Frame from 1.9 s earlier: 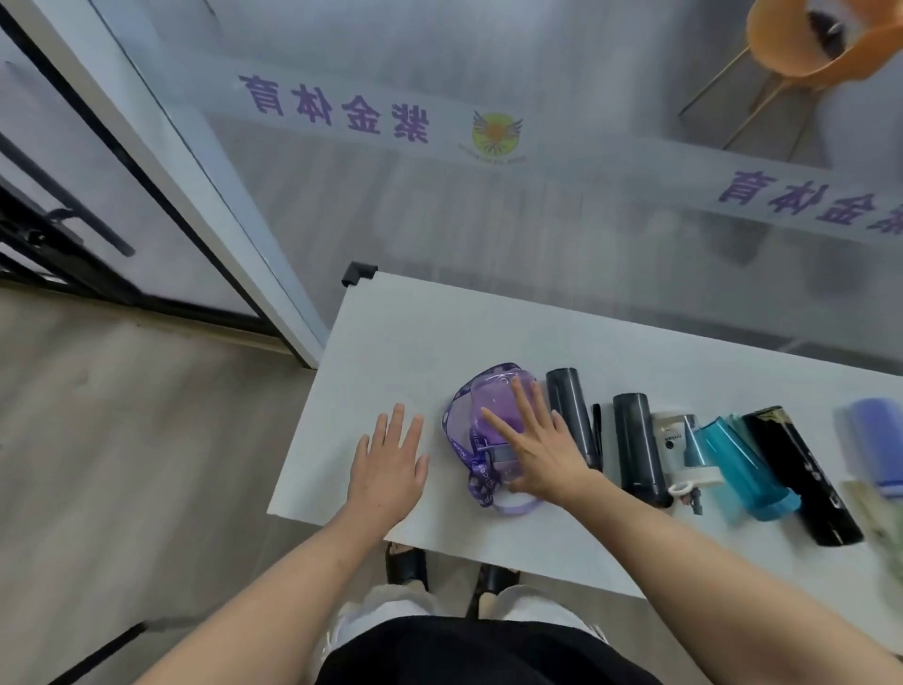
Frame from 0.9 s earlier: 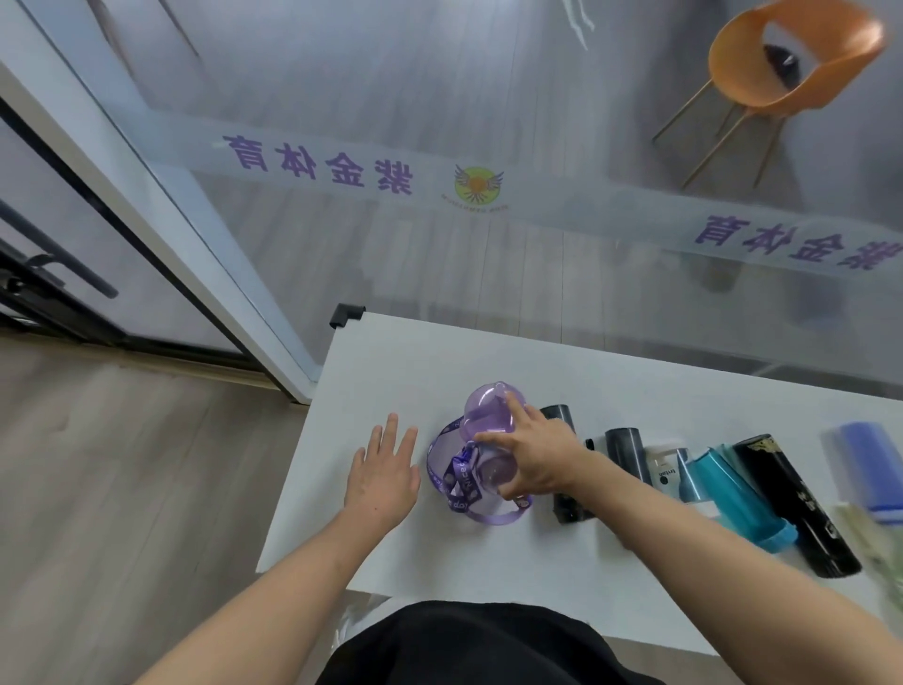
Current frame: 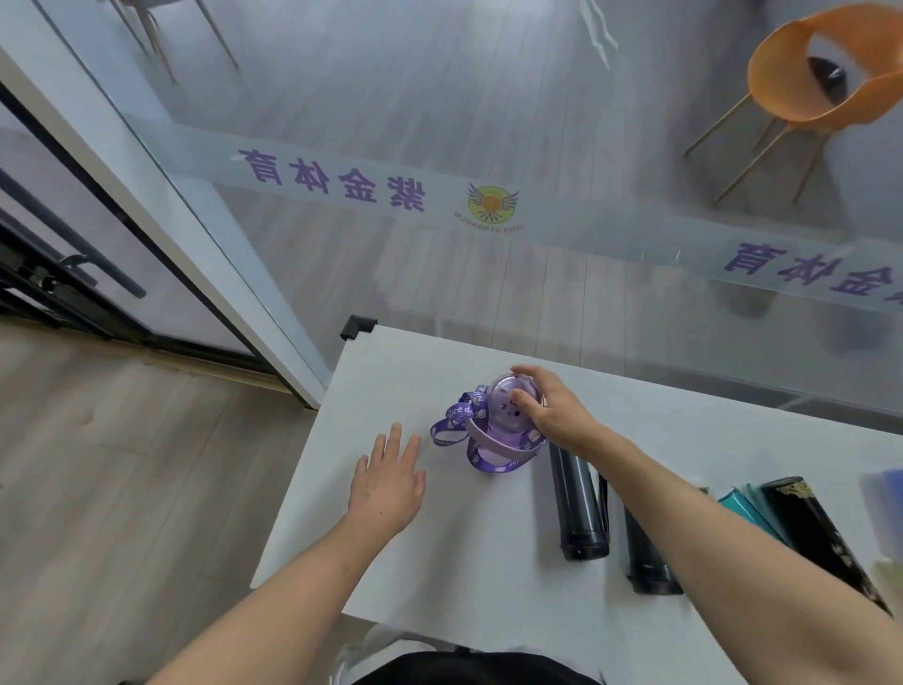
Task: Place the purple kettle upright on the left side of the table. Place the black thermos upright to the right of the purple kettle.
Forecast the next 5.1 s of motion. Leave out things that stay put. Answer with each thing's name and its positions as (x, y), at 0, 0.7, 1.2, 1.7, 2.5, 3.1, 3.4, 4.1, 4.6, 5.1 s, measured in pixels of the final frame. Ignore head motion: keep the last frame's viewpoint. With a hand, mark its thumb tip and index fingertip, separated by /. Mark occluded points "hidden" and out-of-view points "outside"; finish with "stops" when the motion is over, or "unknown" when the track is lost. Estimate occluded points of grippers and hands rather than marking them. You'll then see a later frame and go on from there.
purple kettle with strap: (505, 421) (495, 419) (489, 388) (469, 374) stops
black thermos with wrist loop: (578, 501) (578, 501) (578, 501) (578, 501) (578, 501) (578, 501) (578, 501) (579, 474) (605, 414) (610, 415)
left hand: (418, 466)/(413, 432) (421, 469)/(414, 437) (426, 496)/(416, 452) (424, 517)/(416, 452) (423, 518)/(417, 450) (418, 512)/(416, 451) (446, 514)/(447, 466) (489, 524)/(490, 472) (502, 538)/(496, 468) (517, 523)/(505, 456)
right hand: (514, 391)/(511, 369) (495, 425)/(507, 362) (484, 384)/(503, 334) (463, 368)/(482, 319) (467, 370)/(479, 319) (486, 366)/(507, 318) (561, 467)/(558, 443) (563, 528)/(551, 470) (600, 390)/(595, 388) (596, 413)/(610, 391)

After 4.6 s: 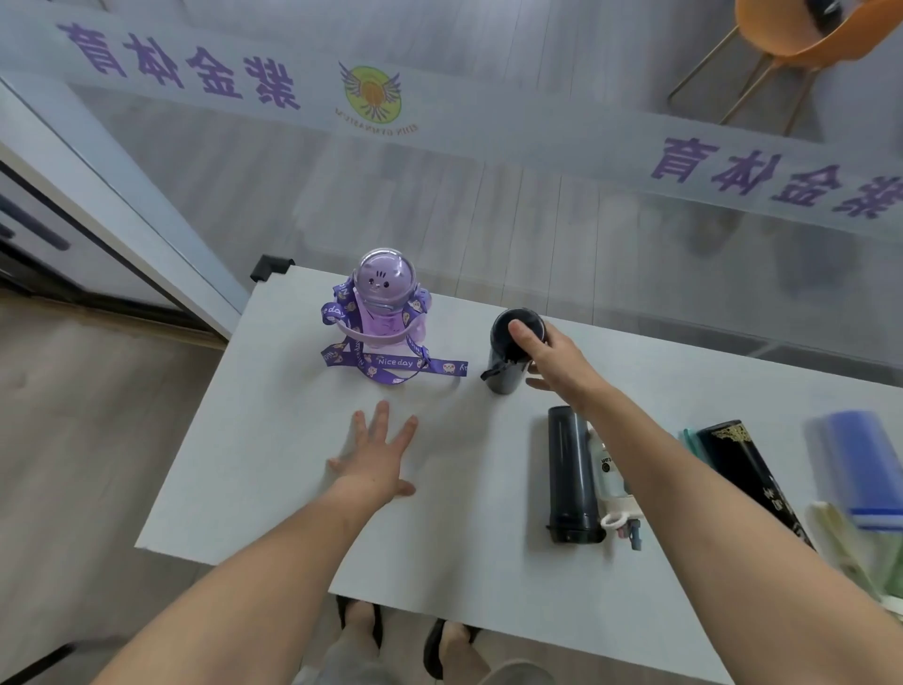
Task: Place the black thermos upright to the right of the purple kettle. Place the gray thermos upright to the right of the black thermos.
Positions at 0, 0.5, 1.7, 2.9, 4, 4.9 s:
black thermos with wrist loop: (511, 349) (518, 350) (488, 313) stops
gray thermos: (573, 475) (573, 475) (573, 475) (573, 475) (601, 400) (586, 359)
left hand: (414, 489)/(413, 416) (433, 474)/(424, 404) (432, 472)/(425, 404) (435, 474)/(435, 421) (495, 498)/(487, 435) (500, 486)/(490, 425)
right hand: (510, 323)/(510, 323) (504, 349)/(527, 326) (477, 307)/(497, 288) (563, 429)/(565, 402) (599, 372)/(582, 377) (584, 343)/(588, 332)

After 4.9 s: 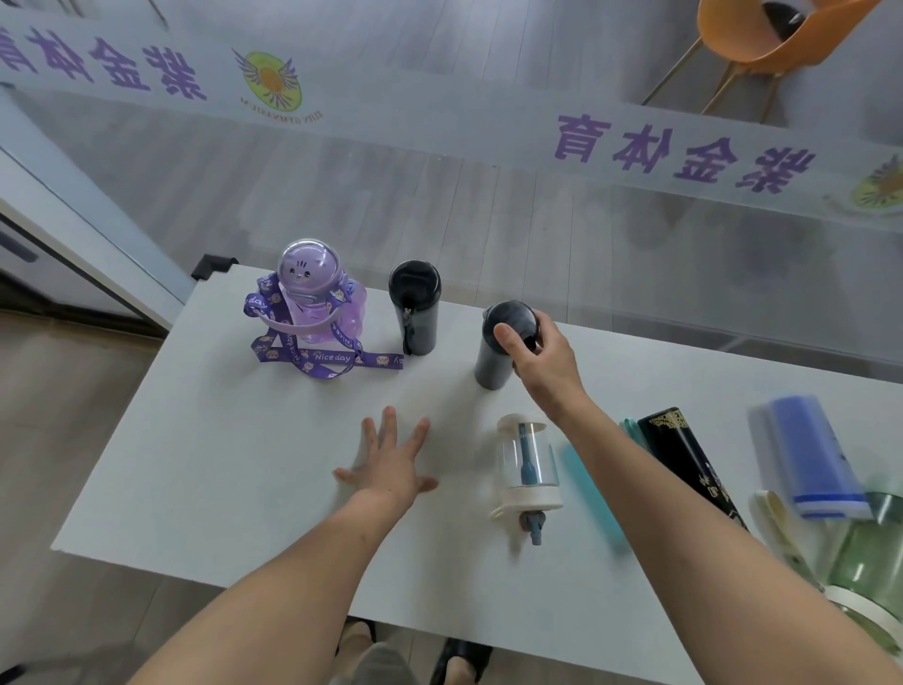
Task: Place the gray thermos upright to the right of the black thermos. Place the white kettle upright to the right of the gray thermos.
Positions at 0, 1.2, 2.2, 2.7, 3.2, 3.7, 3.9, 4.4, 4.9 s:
gray thermos: (502, 343) (498, 320) stops
white kettle with ring handle: (528, 472) (528, 472) (547, 424) (554, 415) (572, 406) (582, 359) (581, 352) stops
left hand: (434, 481)/(426, 418) (434, 482)/(426, 417) (463, 494)/(455, 431) (463, 500)/(459, 433) (488, 493)/(473, 425) (513, 483)/(502, 415) stops
right hand: (500, 326)/(509, 317) (516, 337)/(534, 317) (553, 399)/(542, 401) (556, 407)/(582, 374) (551, 423)/(591, 373) (562, 372)/(599, 330) (562, 365)/(597, 324) (559, 360)/(599, 318) (553, 354)/(612, 328)

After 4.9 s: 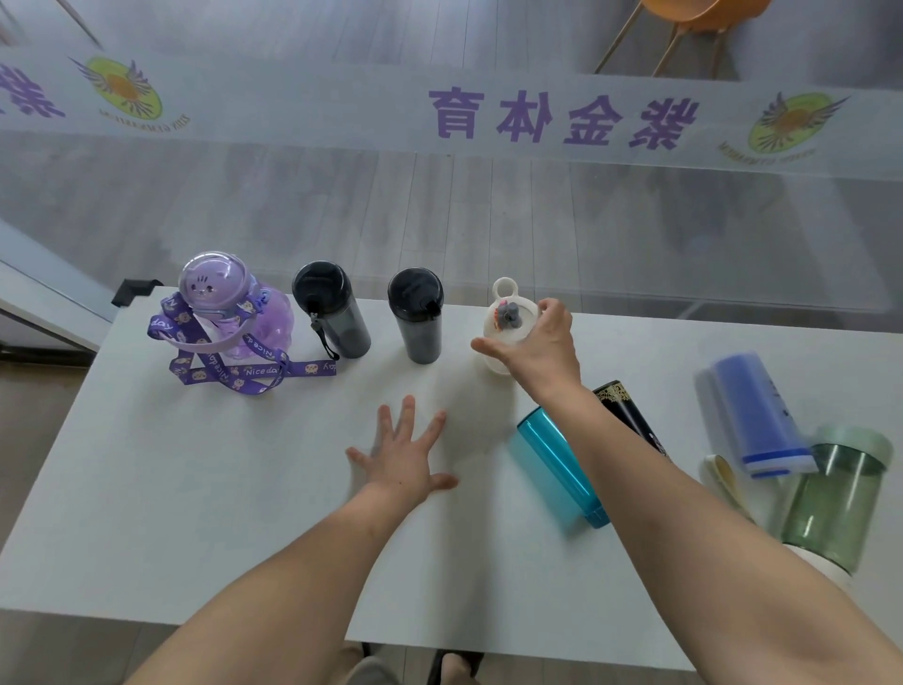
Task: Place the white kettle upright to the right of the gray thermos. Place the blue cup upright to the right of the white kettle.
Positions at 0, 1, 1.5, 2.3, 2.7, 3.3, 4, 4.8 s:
teal blue cup: (563, 466) (563, 466) (563, 466) (563, 466) (551, 445) (559, 406) (544, 400) (560, 366)
left hand: (456, 479)/(442, 410) (455, 479)/(443, 409) (447, 481)/(443, 411) (443, 481)/(440, 412) (471, 479)/(460, 423) (499, 482)/(475, 434) (503, 490)/(475, 434) (498, 490)/(476, 433)
right hand: (474, 342)/(537, 308) (495, 359)/(523, 314) (493, 358)/(523, 318) (557, 446)/(570, 409) (571, 512)/(579, 452) (591, 445)/(602, 404) (541, 420)/(546, 353) (565, 390)/(576, 342)

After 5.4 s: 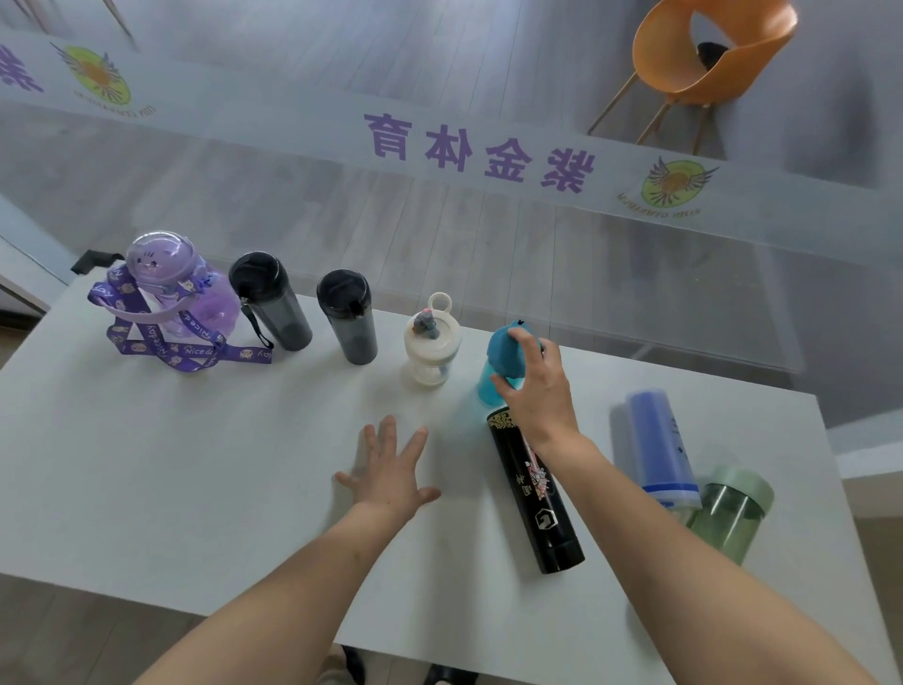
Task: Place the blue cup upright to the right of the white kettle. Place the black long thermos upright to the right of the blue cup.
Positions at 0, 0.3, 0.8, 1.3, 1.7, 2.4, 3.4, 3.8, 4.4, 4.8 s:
long black thermos with gold pattern: (535, 489) (535, 489) (535, 489) (535, 489) (535, 489) (543, 491) (575, 409) (577, 408) (593, 377) (589, 362)
left hand: (437, 492)/(423, 427) (444, 497)/(432, 426) (443, 496)/(432, 428) (443, 496)/(432, 427) (443, 497)/(432, 428) (452, 506)/(444, 443) (452, 506)/(446, 444) (476, 497)/(465, 439) (491, 498)/(487, 435) (491, 498)/(487, 434)
right hand: (498, 381)/(509, 338) (505, 375)/(519, 331) (498, 371)/(510, 328) (498, 382)/(525, 323) (536, 431)/(559, 398) (525, 482)/(550, 444) (579, 405)/(559, 440) (542, 449)/(581, 413) (559, 411)/(595, 380) (556, 394)/(590, 369)

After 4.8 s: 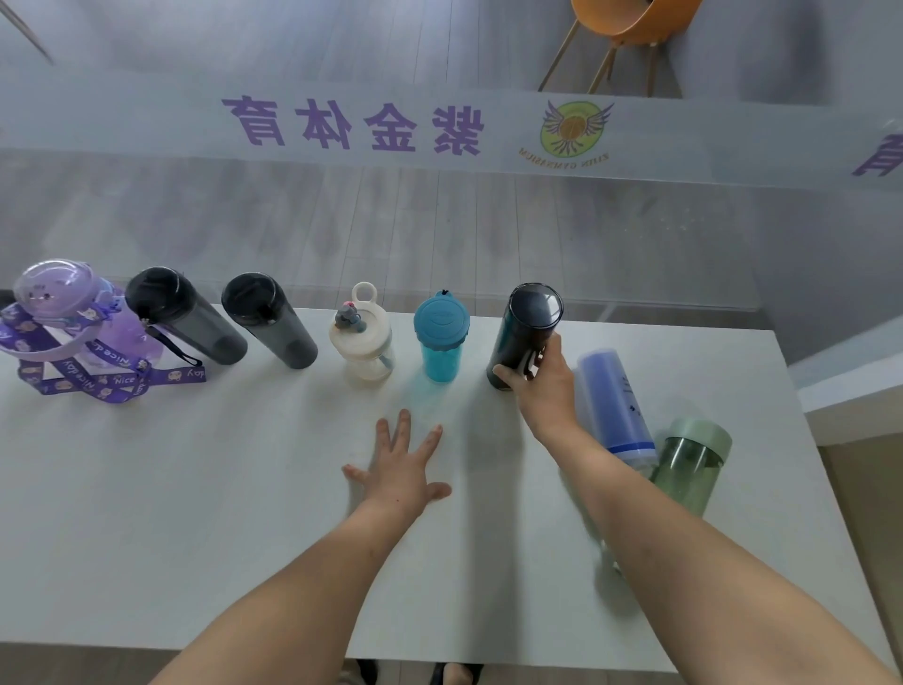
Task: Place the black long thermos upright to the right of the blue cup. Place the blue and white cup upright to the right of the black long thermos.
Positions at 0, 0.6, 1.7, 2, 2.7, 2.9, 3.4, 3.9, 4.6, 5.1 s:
blue and white cup: (617, 408) (617, 408) (610, 404) (605, 405) (614, 366) (610, 361) (612, 362) (601, 342) stops
left hand: (447, 486)/(437, 421) (448, 486)/(437, 422) (540, 486)/(524, 433) (545, 490)/(530, 432) (530, 508)/(521, 433) (525, 507)/(522, 433) stops
right hand: (498, 371)/(530, 340) (488, 365)/(526, 342) (607, 466)/(606, 420) (613, 467)/(597, 428) (639, 336)/(630, 348) (633, 329)/(623, 341) (604, 394)/(631, 341) (598, 370)/(621, 324) (594, 367)/(616, 325) (609, 397)/(631, 351)

